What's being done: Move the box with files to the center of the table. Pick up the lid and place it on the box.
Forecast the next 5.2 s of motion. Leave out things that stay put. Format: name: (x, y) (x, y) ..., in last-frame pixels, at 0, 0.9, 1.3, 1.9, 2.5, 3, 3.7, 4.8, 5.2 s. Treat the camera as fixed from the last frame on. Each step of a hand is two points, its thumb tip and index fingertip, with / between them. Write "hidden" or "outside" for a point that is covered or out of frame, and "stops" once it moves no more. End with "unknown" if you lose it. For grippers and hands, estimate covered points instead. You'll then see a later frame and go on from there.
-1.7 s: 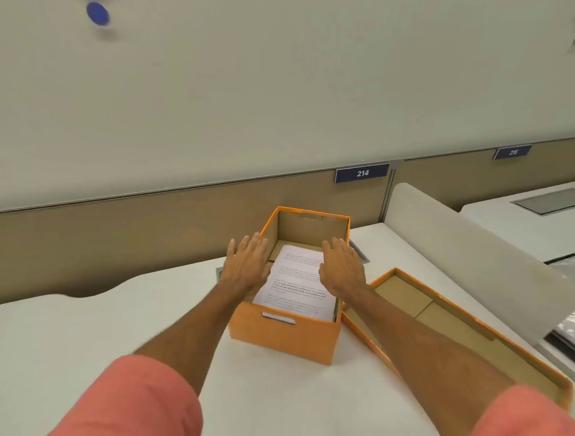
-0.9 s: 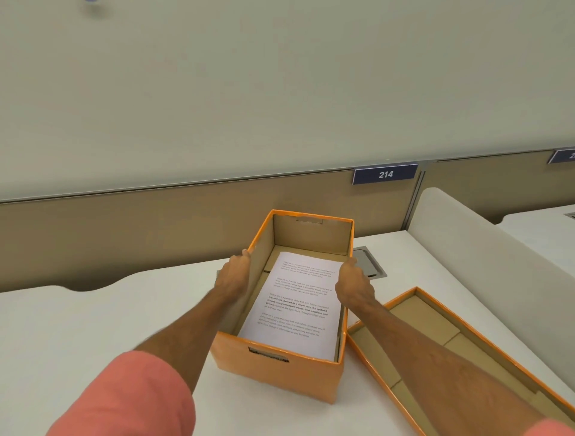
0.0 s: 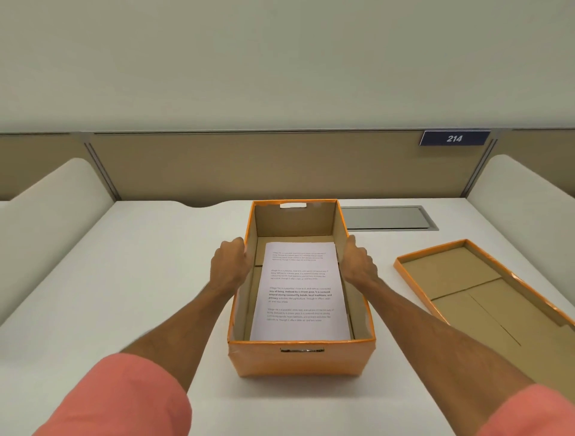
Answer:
orange box lid: (494, 315) (494, 315) (494, 315) (488, 333) (447, 276) (390, 231) (299, 175) (288, 218) (296, 253)
left hand: (247, 251)/(242, 254) (407, 271)/(393, 245) (457, 304)/(434, 280) (440, 306)/(419, 277) (406, 234)/(389, 208) (333, 188)/(315, 172) (240, 152)/(252, 161) (235, 201)/(224, 201) (254, 232)/(240, 228)
right hand: (336, 263)/(352, 238) (426, 278)/(442, 254) (502, 294)/(512, 280) (539, 305)/(533, 285) (506, 257)/(500, 247) (354, 181)/(343, 192) (278, 146)/(262, 132) (340, 173)/(333, 180) (343, 231)/(341, 228)

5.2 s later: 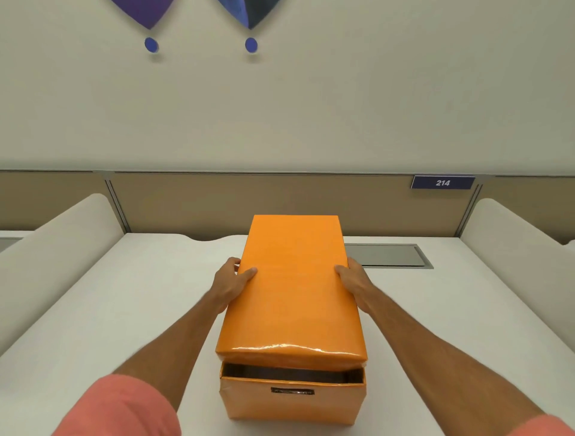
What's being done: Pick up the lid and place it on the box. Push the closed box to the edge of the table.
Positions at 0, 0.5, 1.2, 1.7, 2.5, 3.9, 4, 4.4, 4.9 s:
orange cardboard box with papers: (293, 382) (293, 382) (293, 382) (293, 382) (293, 382) (290, 405) (291, 401) (223, 358) (103, 332)
orange box lid: (294, 288) (294, 300) (295, 312) (297, 311) (296, 311) (296, 310) (293, 307) (231, 274) (131, 260)
left hand: (255, 267)/(241, 262) (257, 276)/(243, 274) (254, 293)/(241, 286) (274, 274)/(254, 253) (278, 273)/(258, 255) (271, 288)/(245, 271) (266, 286)/(240, 269) (201, 255)/(178, 242) (109, 243)/(95, 232)
right hand: (337, 267)/(336, 264) (338, 279)/(338, 281) (338, 294)/(349, 299) (325, 279)/(349, 266) (311, 273)/(335, 257) (316, 290)/(335, 270) (312, 285)/(332, 265) (247, 253)/(271, 237) (151, 241)/(184, 229)

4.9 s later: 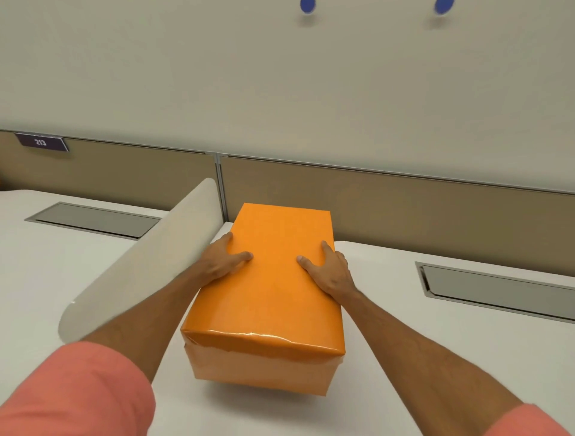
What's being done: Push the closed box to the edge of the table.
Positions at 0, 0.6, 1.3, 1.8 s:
orange cardboard box with papers: (261, 370) (226, 328) (217, 316) (217, 316)
orange box lid: (274, 274) (244, 252) (238, 245) (238, 245)
left hand: (251, 250)/(229, 232) (224, 234)/(214, 220) (228, 234)/(222, 216) (227, 230)/(220, 212)
right hand: (299, 255)/(327, 241) (262, 236)/(292, 224) (243, 237)/(270, 221) (240, 233)/(268, 217)

